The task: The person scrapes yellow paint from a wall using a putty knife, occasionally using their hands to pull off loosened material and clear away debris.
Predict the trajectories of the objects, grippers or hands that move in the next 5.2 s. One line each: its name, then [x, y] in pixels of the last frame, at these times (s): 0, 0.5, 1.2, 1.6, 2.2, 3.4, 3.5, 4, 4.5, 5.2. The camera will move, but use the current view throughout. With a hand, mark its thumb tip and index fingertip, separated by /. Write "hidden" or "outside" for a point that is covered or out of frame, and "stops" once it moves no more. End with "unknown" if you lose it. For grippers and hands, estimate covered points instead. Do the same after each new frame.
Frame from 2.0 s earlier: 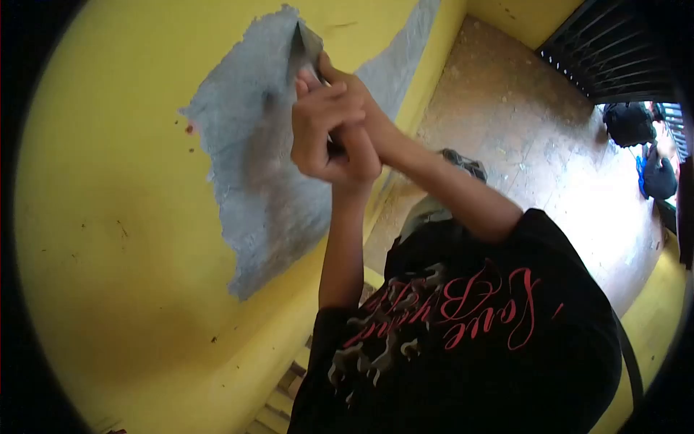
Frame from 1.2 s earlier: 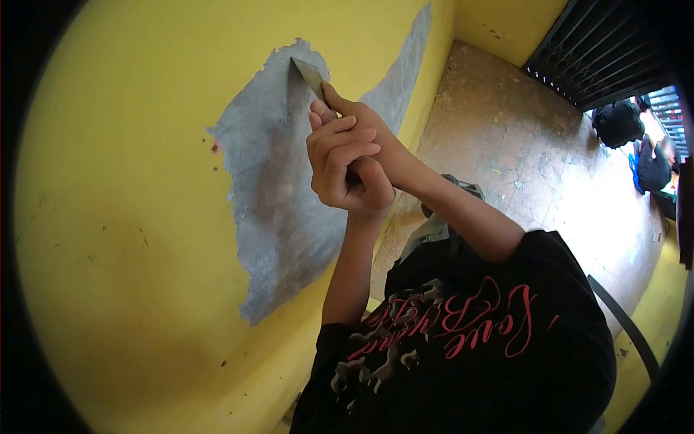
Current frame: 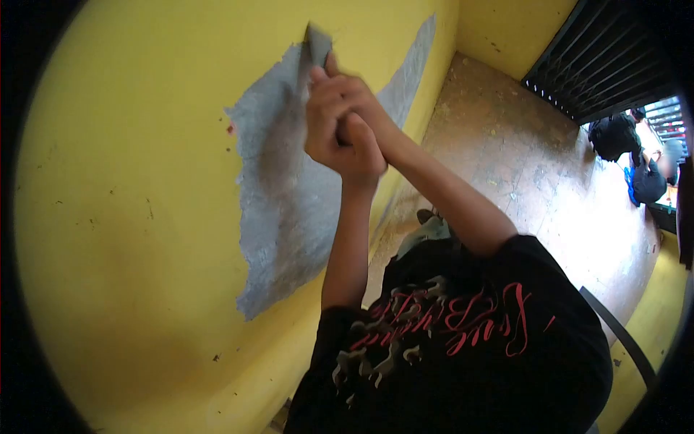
putty knife with wooden handle: [320, 61] [330, 64] [331, 74] [339, 85] [340, 78] [347, 106] [337, 108] [336, 91] [340, 95] [332, 123]
left hand: [366, 133]/[374, 124] [383, 123]/[391, 117] [377, 133]/[384, 126] [385, 131]/[393, 126] [370, 123]/[379, 121] [384, 156]/[393, 154] [367, 153]/[375, 153] [365, 140]/[373, 141] [373, 123]/[384, 124] [371, 174]/[382, 167]
right hand: [320, 105]/[324, 84] [333, 102]/[328, 99] [332, 106]/[325, 100] [344, 109]/[333, 96] [334, 114]/[321, 105] [346, 132]/[340, 116] [329, 134]/[327, 124] [337, 117]/[327, 119] [339, 123]/[331, 127] [334, 155]/[326, 126]

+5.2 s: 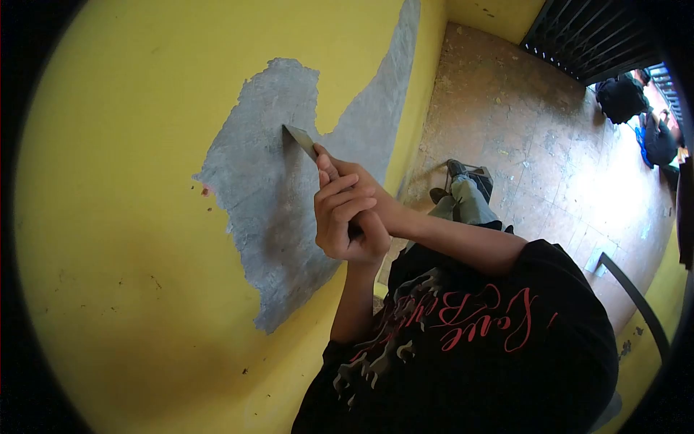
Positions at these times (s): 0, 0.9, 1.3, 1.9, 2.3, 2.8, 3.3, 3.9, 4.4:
putty knife with wooden handle: [312, 152] [317, 144] [321, 139] [442, 152] [460, 140] [475, 130] [482, 154] [488, 177] [404, 202]
left hand: [360, 204]/[370, 196] [345, 187]/[352, 183] [338, 186]/[346, 183] [380, 214]/[383, 208] [391, 292]/[387, 296] [414, 198]/[411, 192] [410, 238]/[407, 234] [415, 257]/[414, 255] [398, 246]/[392, 236]
right hand: [321, 183]/[311, 148] [313, 169]/[306, 165] [310, 158]/[304, 170] [438, 169]/[441, 152] [543, 221]/[542, 225] [478, 134]/[482, 145] [511, 204]/[517, 206] [486, 182]/[489, 186] [407, 214]/[408, 197]

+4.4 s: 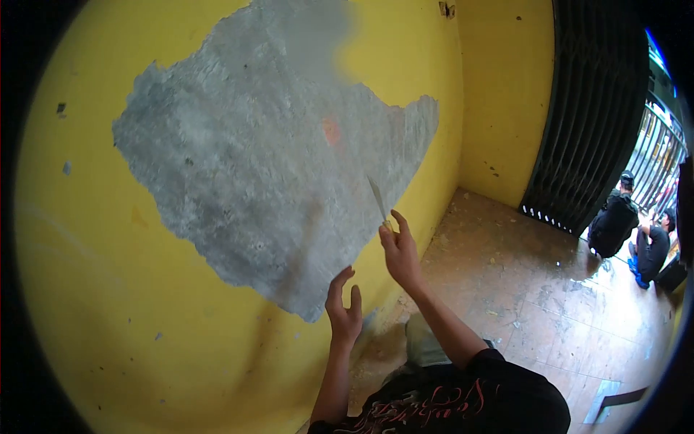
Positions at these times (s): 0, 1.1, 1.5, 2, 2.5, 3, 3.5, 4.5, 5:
putty knife with wooden handle: [384, 214] [335, 79] [325, 73] [340, 64] [326, 67] [332, 74] [333, 74] [340, 59] [332, 64]
left hand: [354, 286]/[351, 272] [313, 83]/[318, 75] [315, 90]/[318, 62] [329, 64]/[342, 53] [255, 60]/[252, 51] [248, 67]/[246, 55] [235, 90]/[236, 74] [242, 87]/[240, 78] [245, 83]/[240, 77]
right hand: [384, 227]/[390, 216] [329, 87]/[327, 81] [304, 99]/[315, 83] [305, 84]/[316, 77] [305, 79]/[315, 70] [315, 84]/[324, 75] [316, 88]/[325, 78] [312, 77]/[322, 70] [316, 64]/[326, 55]

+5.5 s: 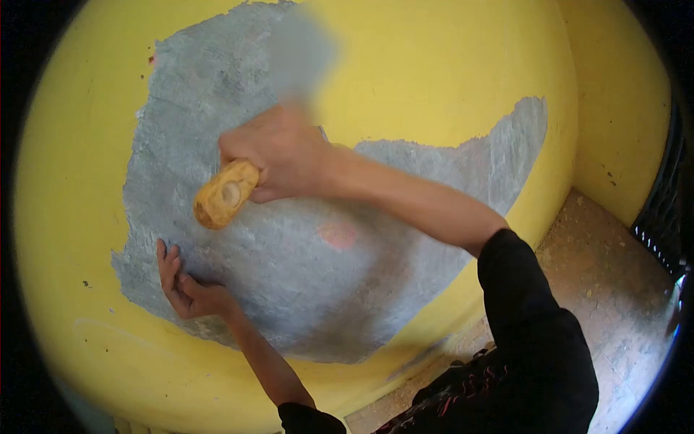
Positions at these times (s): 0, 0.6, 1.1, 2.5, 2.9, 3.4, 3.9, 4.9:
putty knife with wooden handle: [269, 146] [251, 166] [264, 135] [279, 124] [275, 119] [263, 122] [266, 154] [394, 185]
left hand: [174, 272]/[174, 257] [176, 272]/[177, 258] [187, 254]/[182, 233] [198, 153]/[192, 138] [204, 146]/[187, 136] [200, 151]/[186, 139] [187, 164]/[191, 145] [183, 171]/[184, 141]
right hand: [220, 217]/[230, 199] [215, 219]/[221, 199] [216, 191]/[231, 175] [222, 175]/[237, 155] [215, 167]/[228, 148] [218, 166]/[227, 146] [223, 211]/[238, 187] [279, 228]/[311, 219]

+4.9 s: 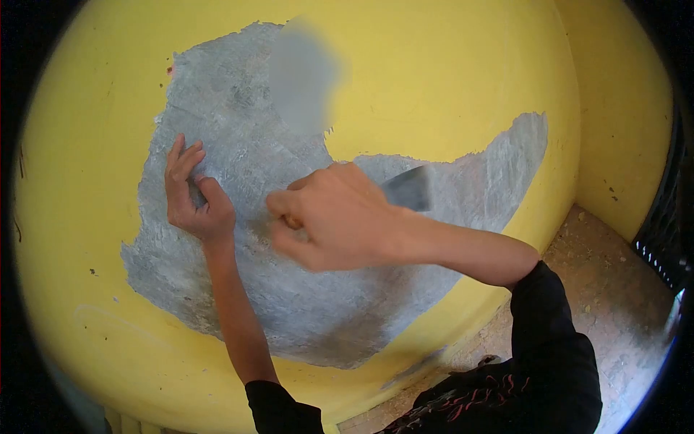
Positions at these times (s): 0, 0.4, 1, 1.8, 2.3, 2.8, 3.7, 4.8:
putty knife with wooden handle: [382, 196] [286, 174] [294, 184] [294, 197] [308, 180] [304, 173] [301, 169] [301, 213]
left hand: [197, 175]/[200, 149] [186, 174]/[186, 150] [187, 183]/[185, 152] [190, 182]/[188, 152] stops
right hand: [280, 230]/[308, 224] [188, 239]/[220, 232] [227, 294]/[241, 275] [233, 276]/[241, 259] [240, 291]/[263, 276] [231, 262]/[248, 249] [217, 267]/[244, 257] [255, 299]/[262, 279]

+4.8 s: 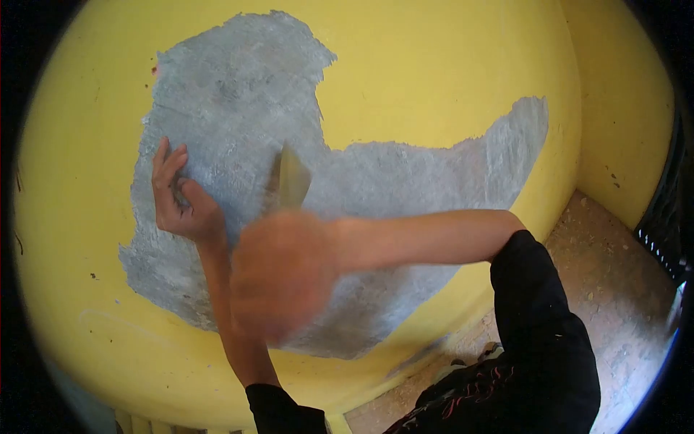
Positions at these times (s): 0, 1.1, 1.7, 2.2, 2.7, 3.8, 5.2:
putty knife with wooden handle: [288, 204] [290, 178] [288, 147] [322, 116] [299, 110] hidden [572, 310]
left hand: [180, 181]/[179, 151] [181, 181]/[181, 152] [176, 177]/[184, 153] [180, 170]/[183, 154] [181, 182]/[177, 157] [420, 360]/[421, 356] [506, 286]/[500, 279]
right hand: [246, 293]/[252, 273] [237, 272]/[244, 253] [214, 258]/[213, 240] [228, 185]/[243, 176] [193, 129]/[213, 134] [559, 352]/[568, 350] [560, 298]/[567, 295]

